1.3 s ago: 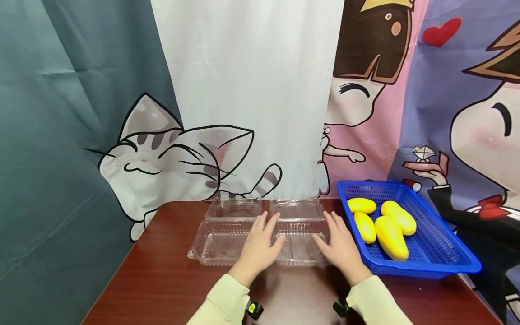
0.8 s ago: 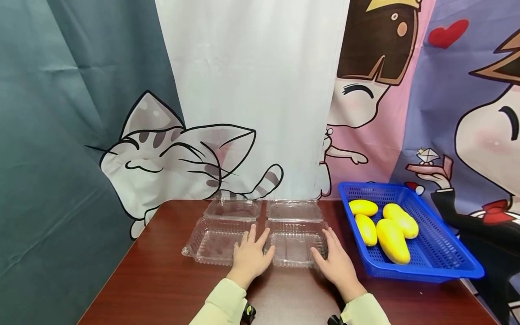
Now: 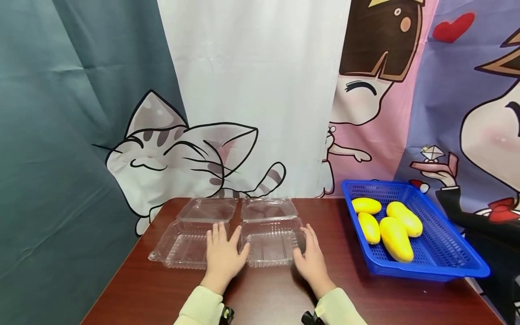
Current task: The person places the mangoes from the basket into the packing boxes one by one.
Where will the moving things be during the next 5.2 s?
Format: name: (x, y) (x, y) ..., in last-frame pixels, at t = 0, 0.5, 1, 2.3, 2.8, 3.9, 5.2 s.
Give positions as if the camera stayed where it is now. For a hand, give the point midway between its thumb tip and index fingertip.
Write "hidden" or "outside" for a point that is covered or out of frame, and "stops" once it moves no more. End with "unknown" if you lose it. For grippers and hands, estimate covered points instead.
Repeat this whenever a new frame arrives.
clear plastic clamshell box: (271, 235) (291, 236) (292, 235) stops
small yellow mango: (369, 227) (369, 227) hidden hidden (362, 202) (279, 245) (278, 251)
left hand: (245, 237) (266, 241) (266, 241) (268, 243) (268, 243) (270, 246) (271, 248)
right hand: (300, 239) (320, 244) (346, 202) unknown

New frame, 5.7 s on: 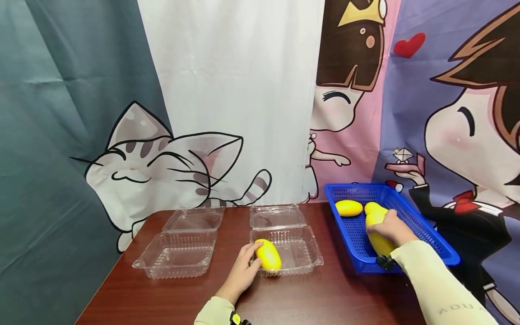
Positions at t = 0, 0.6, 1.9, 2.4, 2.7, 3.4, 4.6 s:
large yellow mango: (380, 234) (355, 202) (291, 244) (289, 250) (287, 247) stops
right hand: (381, 224) (361, 187) (296, 239) (298, 246) (283, 238) (268, 251) (269, 250)

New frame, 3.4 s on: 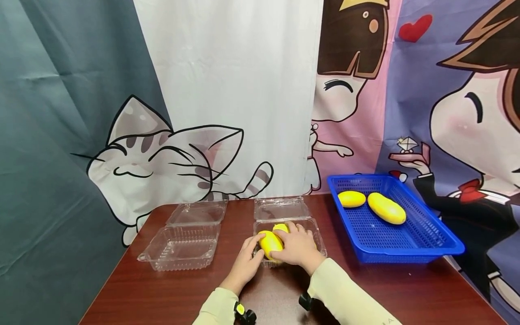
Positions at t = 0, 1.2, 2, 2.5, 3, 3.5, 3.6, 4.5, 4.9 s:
clear plastic clamshell box: (287, 234) (286, 234) (285, 233) (285, 233) (286, 234) (287, 228) (287, 228) (287, 237) (282, 222)
small yellow mango: (271, 246) (273, 246) (272, 248) (272, 248) (272, 248) (272, 248) (272, 248) (272, 248) (269, 230)
large yellow mango: (288, 238) (288, 238) (294, 243) (294, 243) (294, 243) (294, 243) (294, 243) (294, 243) (289, 225)
left hand: (264, 244) (263, 243) (254, 237) (248, 227) (251, 223) (251, 215) (250, 213) (257, 217) (255, 217)
right hand: (271, 244) (272, 243) (318, 220) (317, 221) (318, 221) (321, 205) (321, 201) (313, 210) (310, 209)

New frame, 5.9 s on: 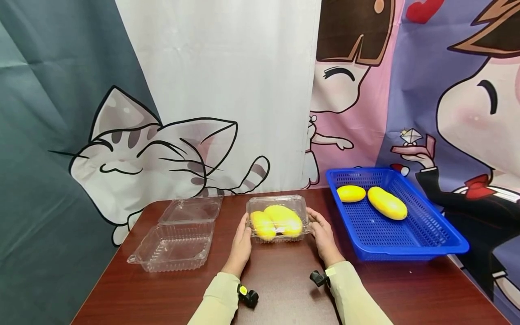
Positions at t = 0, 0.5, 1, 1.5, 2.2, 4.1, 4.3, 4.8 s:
clear plastic clamshell box: (278, 218) (278, 218) (277, 217) (276, 215) (276, 215) (306, 208) stops
clear plastic clamshell box: (177, 237) (177, 237) (177, 237) (177, 237) (177, 237) (177, 237) (181, 236) (196, 235)
small yellow mango: (262, 226) (262, 224) (262, 223) (261, 223) (262, 222) (291, 214) stops
large yellow mango: (284, 220) (283, 220) (283, 219) (282, 217) (282, 217) (313, 210) stops

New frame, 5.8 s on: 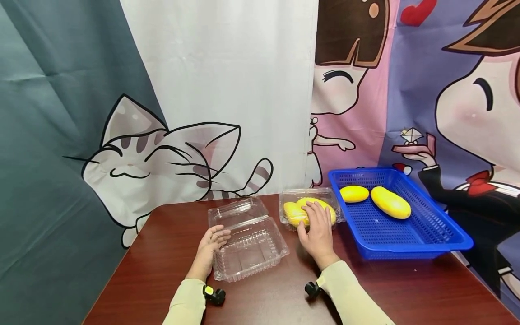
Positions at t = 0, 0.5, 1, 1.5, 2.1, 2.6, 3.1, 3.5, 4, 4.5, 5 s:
small yellow mango: (354, 193) (354, 193) (352, 196) (351, 195) (349, 195) (354, 201) (353, 182) (320, 177) (269, 199) (251, 219) (237, 245)
right hand: (302, 215) (321, 173) (347, 184) (354, 197) (352, 199) (354, 201) (347, 174) (313, 169) (262, 190) (245, 216) (232, 251)

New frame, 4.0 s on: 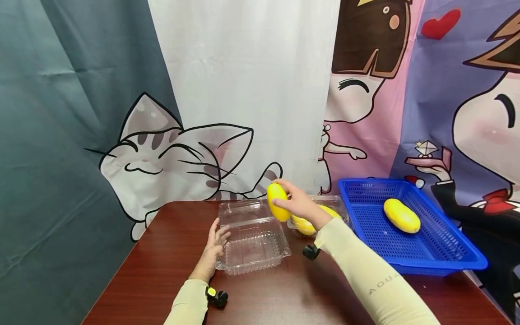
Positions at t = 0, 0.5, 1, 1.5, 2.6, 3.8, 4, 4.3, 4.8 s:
small yellow mango: (279, 202) (259, 221) (243, 247) (243, 255) (251, 249) stops
large yellow mango: (401, 216) (401, 216) (401, 216) (401, 216) (401, 216) (396, 212) (395, 212) (398, 215) (382, 189)
right hand: (272, 193) (254, 218) (239, 252) (241, 262) (289, 222) (392, 212) (392, 214) (397, 211) (387, 176)

